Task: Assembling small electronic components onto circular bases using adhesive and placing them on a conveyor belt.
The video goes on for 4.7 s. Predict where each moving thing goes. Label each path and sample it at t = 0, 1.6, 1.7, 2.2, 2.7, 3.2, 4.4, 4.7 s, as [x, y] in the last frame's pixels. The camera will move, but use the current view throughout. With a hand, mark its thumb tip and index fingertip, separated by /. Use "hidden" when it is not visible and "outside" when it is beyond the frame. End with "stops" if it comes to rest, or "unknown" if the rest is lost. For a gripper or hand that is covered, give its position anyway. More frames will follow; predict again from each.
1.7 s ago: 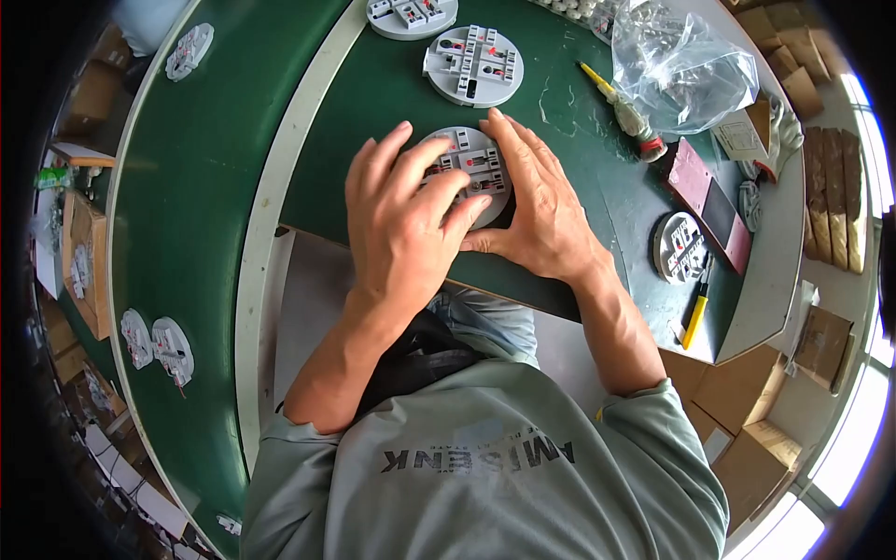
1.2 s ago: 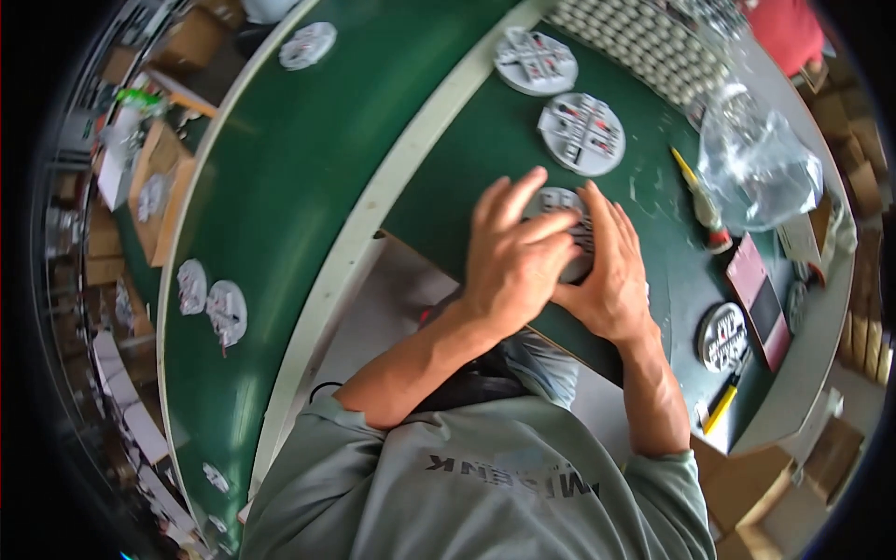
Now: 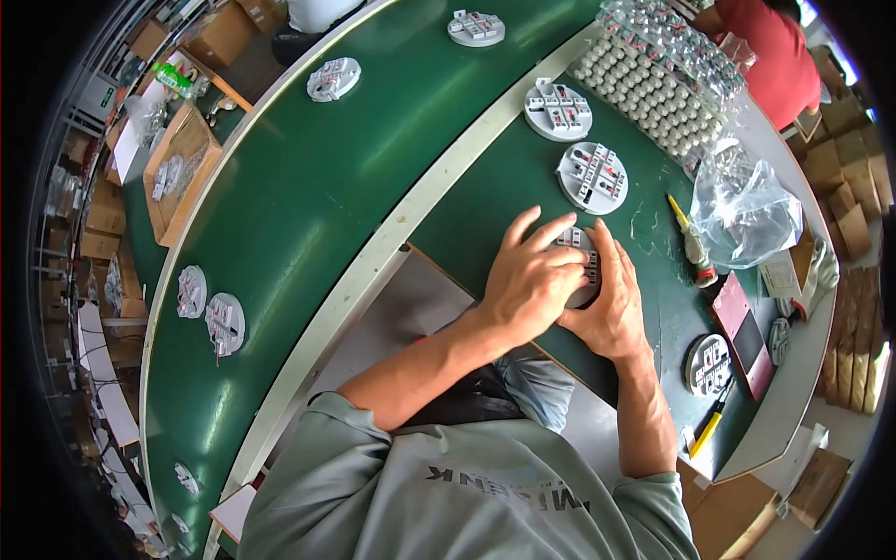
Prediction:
round gray plastic base: [575, 266] [533, 261] [532, 260] [548, 245] [549, 234] [554, 230] [538, 238] [523, 240]
left hand: [580, 279]/[579, 275] [510, 229]/[513, 258] [510, 224]/[509, 257] [520, 206]/[507, 245] [520, 197]/[509, 237] [522, 191]/[516, 229] [509, 197]/[492, 238] [490, 195]/[481, 240]
right hand: [554, 303]/[598, 224] [759, 182]/[749, 171] [761, 183]/[751, 172] [720, 164]/[721, 163] [727, 167]/[727, 159] [724, 163]/[726, 159] [733, 175]/[732, 166] [728, 165]/[727, 157]

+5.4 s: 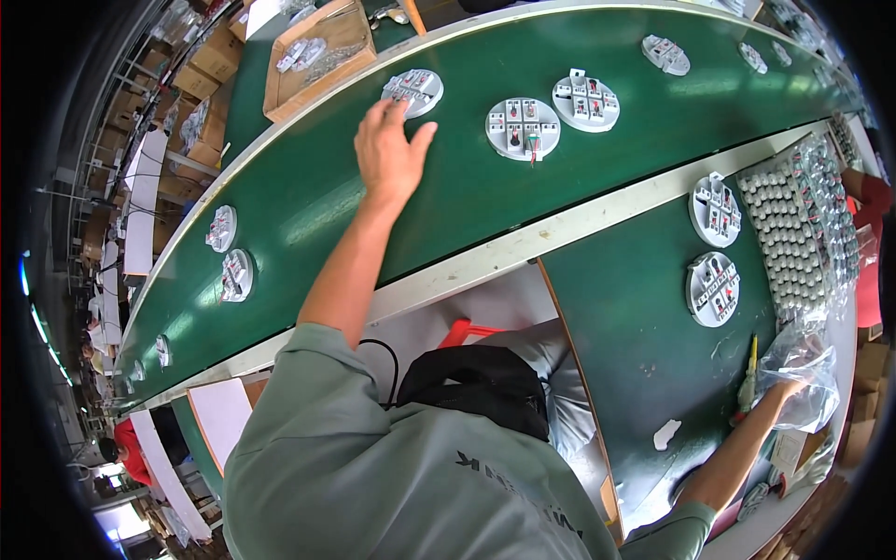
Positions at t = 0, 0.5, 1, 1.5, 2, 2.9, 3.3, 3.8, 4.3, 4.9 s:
round gray plastic base: [585, 102] [585, 102] [585, 102] [570, 121] [650, 198] [697, 303] [715, 299] [718, 294] [708, 292] [695, 318]
small component with red and black wires: hidden hidden hidden hidden hidden hidden hidden hidden [807, 309] [711, 361]
left hand: [424, 120]/[405, 103] [399, 113]/[389, 96] [385, 116]/[374, 99] [577, 86]/[575, 86] [602, 158]/[598, 154] [642, 332]/[682, 272] [662, 332]/[693, 264] [663, 330]/[697, 262] [658, 320]/[692, 258] [646, 332]/[681, 267]
right hand: [807, 349]/[812, 340] [810, 344]/[812, 335] [809, 340]/[812, 335] [813, 349]/[813, 342] [814, 344]/[816, 337] [676, 324]/[685, 317] [846, 266]/[845, 259] [850, 234]/[851, 243] [814, 297]/[813, 297] [703, 366]/[717, 354]

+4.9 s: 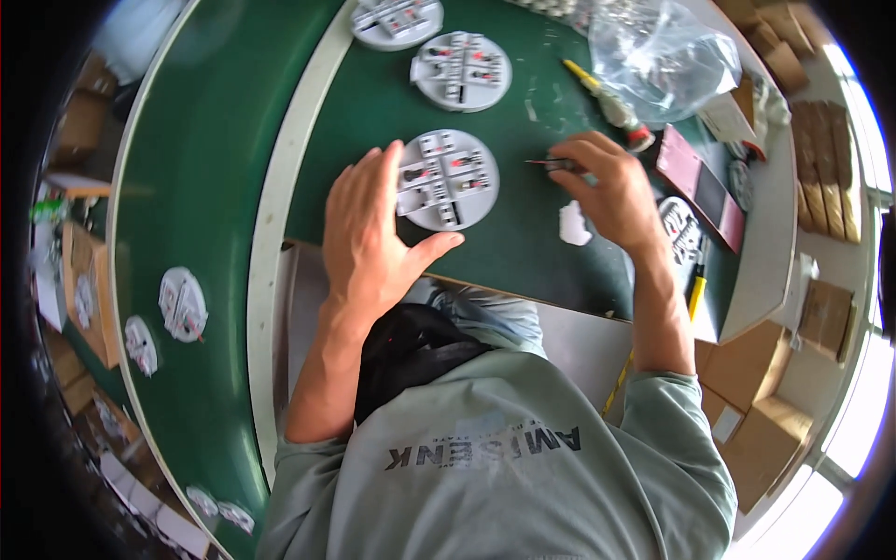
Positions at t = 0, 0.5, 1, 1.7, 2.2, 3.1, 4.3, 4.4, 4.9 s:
round gray plastic base: [447, 179] [439, 188] [434, 191] [448, 200] [436, 207] [434, 200] [445, 201] [434, 200] [435, 199]
glue tube with yellow nozzle: [616, 109] [616, 109] [616, 109] [616, 109] [616, 109] [488, 179] [594, 153] [588, 144] [589, 130]
small component with red and black wires: [563, 164] [424, 209] stops
left hand: [445, 230]/[390, 144] [441, 241]/[394, 158] [429, 243]/[392, 162] [436, 248]/[410, 169] [433, 243]/[398, 181] [437, 249]/[394, 173] [439, 251]/[401, 176] [435, 248]/[394, 177] [434, 245]/[396, 170]
right hand: [550, 186]/[552, 159] [434, 218]/[429, 203] [435, 231]/[425, 221] [441, 233]/[426, 224] [452, 216]/[437, 200] [432, 218]/[442, 162] [524, 184]/[561, 139] [547, 169]/[574, 131] [467, 212]/[455, 193]

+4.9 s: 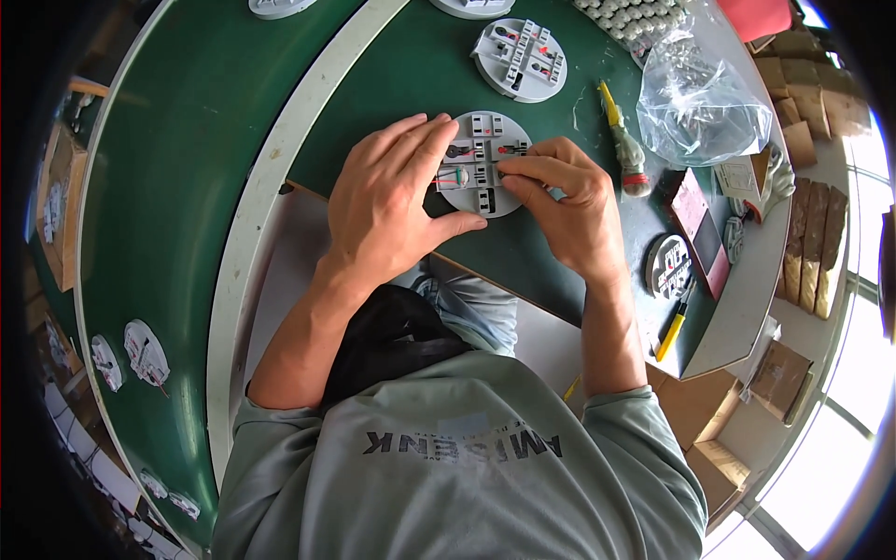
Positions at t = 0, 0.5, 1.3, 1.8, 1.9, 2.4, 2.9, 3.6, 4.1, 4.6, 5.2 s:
round gray plastic base: [482, 164] [486, 159] [511, 155] [532, 135] [532, 134] [540, 175] [550, 164] [554, 161] [551, 162] [530, 170] [556, 159]
round gray plastic base: [280, 6] [280, 6] [280, 6] [280, 6] [280, 6] [280, 6] [280, 6] [280, 6] [280, 6] [280, 6] [220, 83]
small component with red and black wires: [456, 178] [456, 178] [463, 167] [478, 162] [477, 161] [487, 164] hidden hidden hidden hidden hidden
left hand: [464, 214]/[454, 119] [468, 213]/[458, 116] [505, 222]/[471, 93] [514, 208]/[500, 62] [511, 207]/[501, 63] [543, 221]/[505, 104] [510, 137]/[502, 142] [507, 126]/[500, 138] [493, 115]/[485, 150] [465, 108]/[468, 100] [252, 82]/[192, 67]
right hand: [512, 187]/[506, 164] [531, 175]/[540, 152] [537, 205]/[560, 130] [547, 188]/[586, 117] [545, 188]/[586, 114] [556, 184]/[586, 132] [617, 136]/[569, 143] [624, 131]/[572, 142] [621, 129]/[571, 128] [598, 150]/[550, 148] [626, 149]/[579, 143]

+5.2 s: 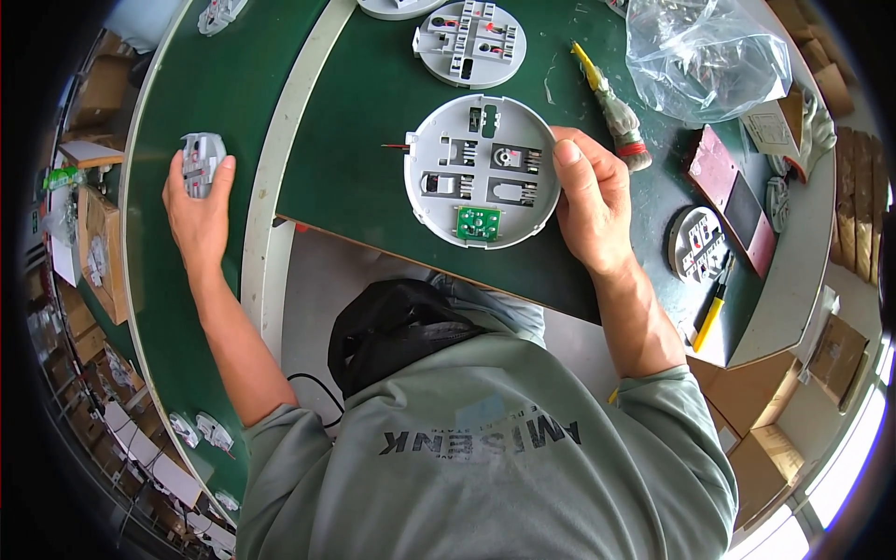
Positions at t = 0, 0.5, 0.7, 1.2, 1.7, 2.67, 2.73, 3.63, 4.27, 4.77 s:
round gray plastic base: [482, 171] [502, 163] [502, 159] [506, 154] [506, 149] [503, 121] stops
round gray plastic base: [202, 165] [374, 134] [385, 124] [390, 115] [388, 119] hidden hidden [380, 124] stops
left hand: [226, 156]/[179, 152] [413, 163]/[358, 94] [421, 154]/[363, 87] stops
right hand: [560, 140]/[515, 142] [585, 136]/[536, 131] [587, 132]/[539, 127] [583, 134]/[537, 127] [586, 128]/[542, 121] [585, 133]/[547, 113] [584, 133]/[546, 114] [590, 131]/[542, 112] stops

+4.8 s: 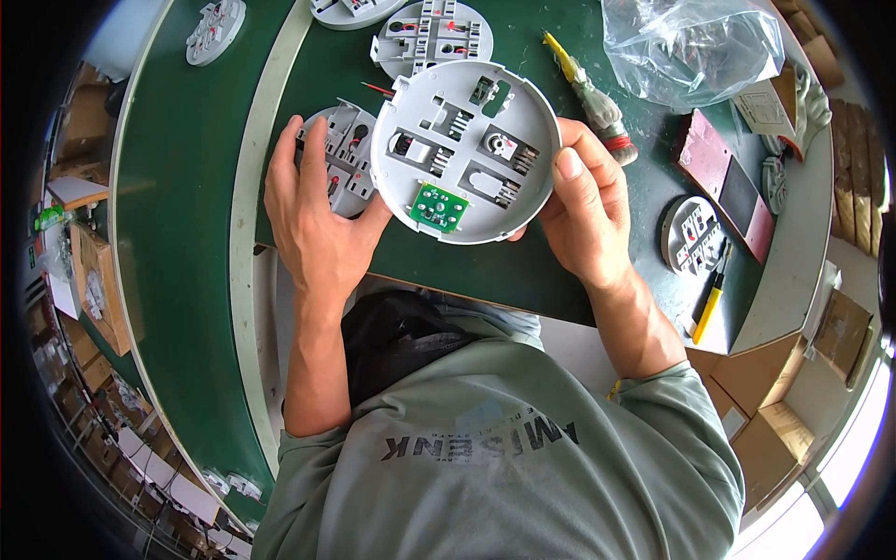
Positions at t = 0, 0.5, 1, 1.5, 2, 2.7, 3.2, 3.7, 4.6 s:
round gray plastic base: [466, 151] [466, 154] [466, 154] [457, 184] [462, 175] [458, 184] [481, 260] [110, 368] [89, 317]
round gray plastic base: [342, 160] [342, 161] [340, 171] [330, 178] stops
left hand: [391, 180]/[326, 121] [390, 183]/[325, 124] [385, 195]/[317, 132] [353, 241]/[360, 166] [351, 215]/[377, 155] [348, 218]/[371, 158] [309, 319]/[348, 261] [110, 381]/[106, 377] [128, 181]/[127, 167]
right hand: [567, 151]/[510, 131] [564, 153]/[510, 133] [562, 162]/[510, 135] [569, 173]/[502, 140] [577, 165]/[507, 138] [575, 177]/[502, 143] [589, 249]/[530, 207] [579, 253]/[542, 227] [513, 199]/[489, 182]

